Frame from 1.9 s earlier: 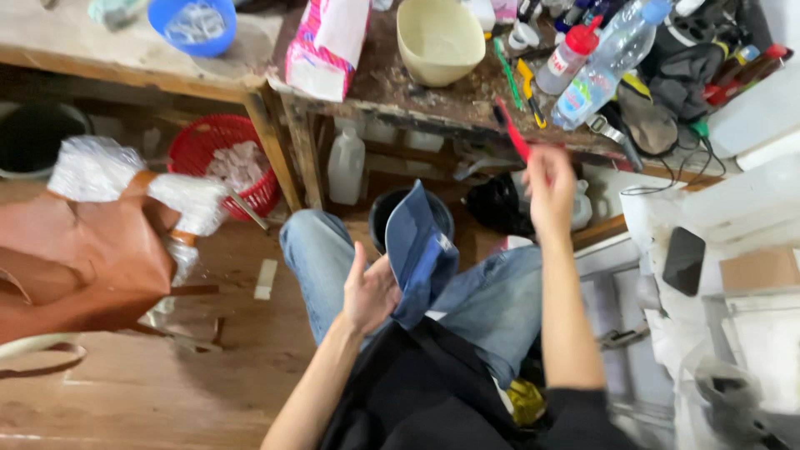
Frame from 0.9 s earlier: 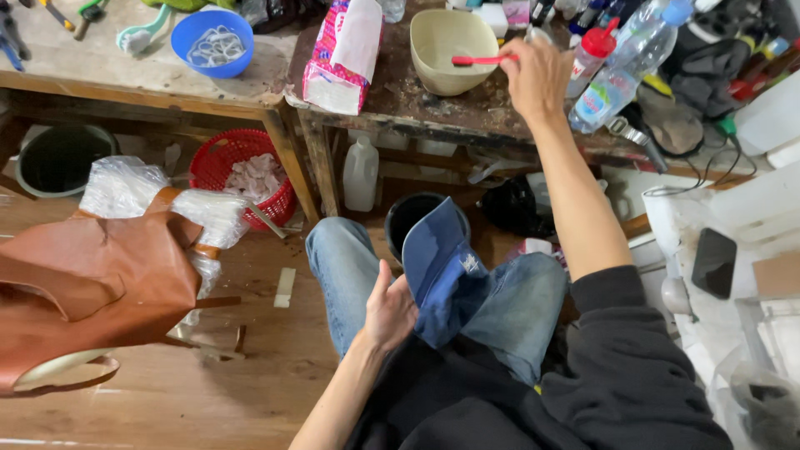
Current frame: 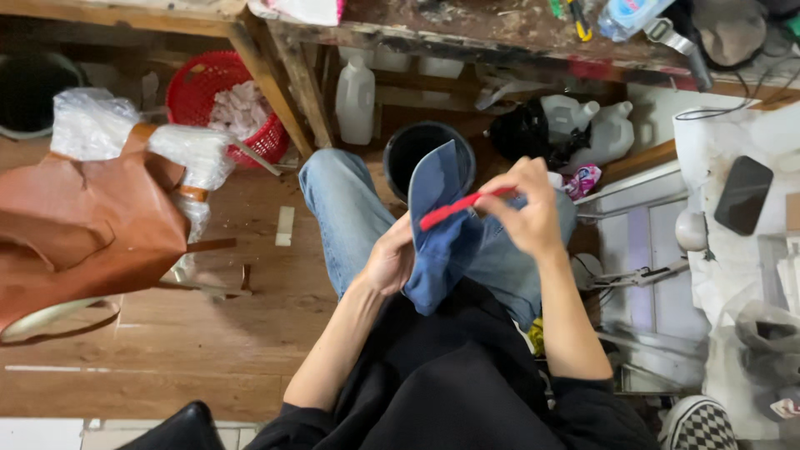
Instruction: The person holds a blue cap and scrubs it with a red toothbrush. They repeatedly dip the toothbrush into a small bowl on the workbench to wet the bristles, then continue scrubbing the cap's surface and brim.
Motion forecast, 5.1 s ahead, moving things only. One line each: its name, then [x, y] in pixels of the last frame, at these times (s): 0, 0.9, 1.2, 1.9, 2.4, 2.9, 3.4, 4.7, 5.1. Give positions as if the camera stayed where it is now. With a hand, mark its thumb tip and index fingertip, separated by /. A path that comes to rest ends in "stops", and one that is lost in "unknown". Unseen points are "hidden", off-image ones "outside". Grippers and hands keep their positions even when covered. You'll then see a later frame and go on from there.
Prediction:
red toothbrush: [465, 204] [466, 219] [475, 200] [468, 211] [468, 216] [481, 193] [481, 180] [505, 192] [491, 207]
left hand: [420, 227]/[438, 205] [434, 239]/[450, 222] [438, 232]/[457, 216] [436, 231]/[445, 213] [434, 226]/[443, 207] [434, 228]/[442, 217] [436, 224]/[444, 215] [433, 228]/[444, 225] [436, 226]/[448, 223]
right hand: [474, 206]/[485, 197] [478, 215]/[485, 216] [491, 198]/[498, 200] [479, 213]/[487, 208] [481, 213]/[489, 207] [497, 195]/[504, 186] [503, 185]/[510, 181] [517, 191]/[526, 188] [504, 209]/[510, 203]

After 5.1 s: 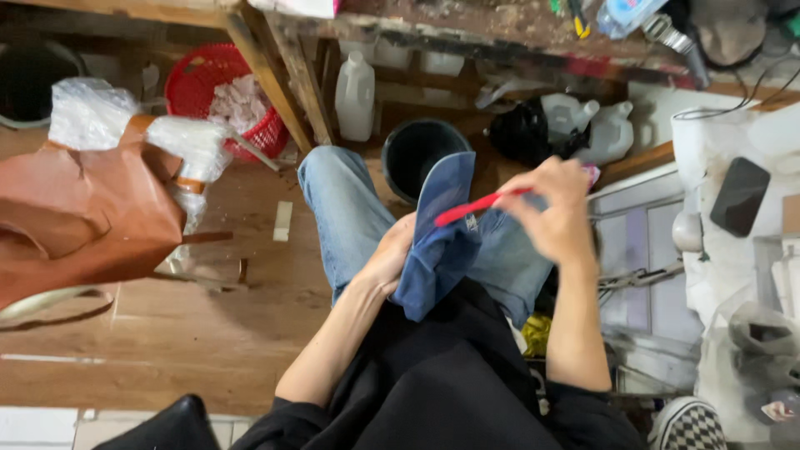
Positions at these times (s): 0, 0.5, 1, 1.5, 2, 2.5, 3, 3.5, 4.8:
blue cap: [440, 235] [440, 233] [438, 236] [436, 231] [438, 233] [438, 229] [439, 232] [440, 237] [393, 215]
red toothbrush: [481, 204] [478, 193] [477, 206] [468, 213] [491, 185] [490, 185] [483, 187] [462, 209] hidden
left hand: [429, 223]/[442, 221] [428, 223]/[442, 221] [425, 227]/[436, 223] [425, 226]/[436, 223] [429, 224]/[441, 223] [429, 226]/[442, 224] [431, 221]/[446, 216] [434, 224]/[447, 216] [374, 214]/[388, 207]
right hand: [494, 206]/[501, 199] [493, 196]/[502, 190] [488, 204]/[495, 208] [478, 218]/[488, 209] [504, 192]/[512, 192] [497, 198]/[507, 198] [486, 203]/[493, 211] [476, 217]/[483, 216] unknown

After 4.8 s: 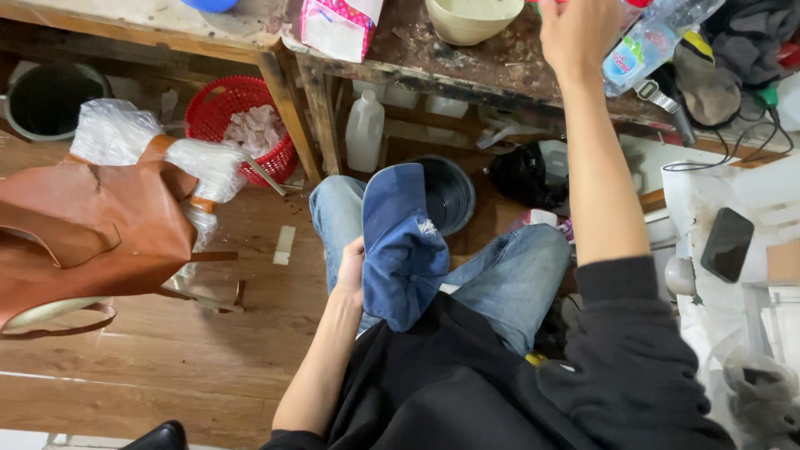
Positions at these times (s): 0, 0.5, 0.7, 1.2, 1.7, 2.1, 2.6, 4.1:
blue cap: [402, 245] [398, 237] [395, 236] [419, 251] [444, 261] [444, 265] [445, 268] [444, 272]
red toothbrush: hidden hidden hidden [526, 118] [462, 232] [498, 213] [499, 224] [489, 236]
left hand: [385, 243]/[399, 238] [375, 243]/[383, 238] [374, 243]/[382, 236] [401, 246]/[401, 253] [425, 254]/[431, 254] [434, 255]/[443, 245] [433, 271]/[444, 256] [439, 265]/[452, 248]

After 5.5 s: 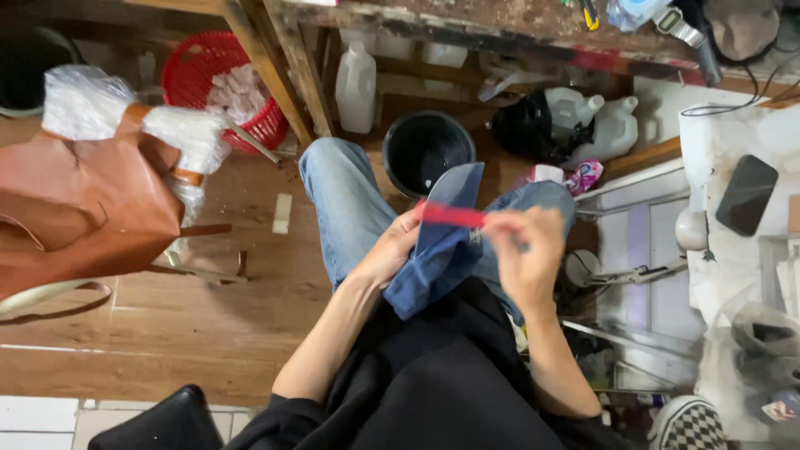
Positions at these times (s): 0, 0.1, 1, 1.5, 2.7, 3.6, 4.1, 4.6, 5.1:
blue cap: [439, 243] [439, 244] [443, 248] [439, 247] [432, 246] [441, 235] [439, 237] [446, 229] [443, 226]
red toothbrush: [466, 219] [465, 220] [496, 198] [483, 223] [500, 189] [478, 198] [495, 187] [511, 184] [490, 203]
left hand: [434, 230]/[451, 216] [436, 227]/[452, 210] [438, 233]/[456, 213] [439, 230]/[458, 209] [422, 237]/[434, 220] [431, 232]/[443, 220] [427, 225]/[440, 216] [438, 225]/[454, 216] [431, 236]/[442, 230]
right hand: [481, 230]/[487, 232] [481, 227]/[486, 235] [524, 205]/[529, 202] [512, 220]/[515, 217] [520, 204]/[523, 204] [492, 213]/[498, 215] [511, 205]/[514, 203] [526, 201]/[528, 197] [502, 217]/[508, 214]

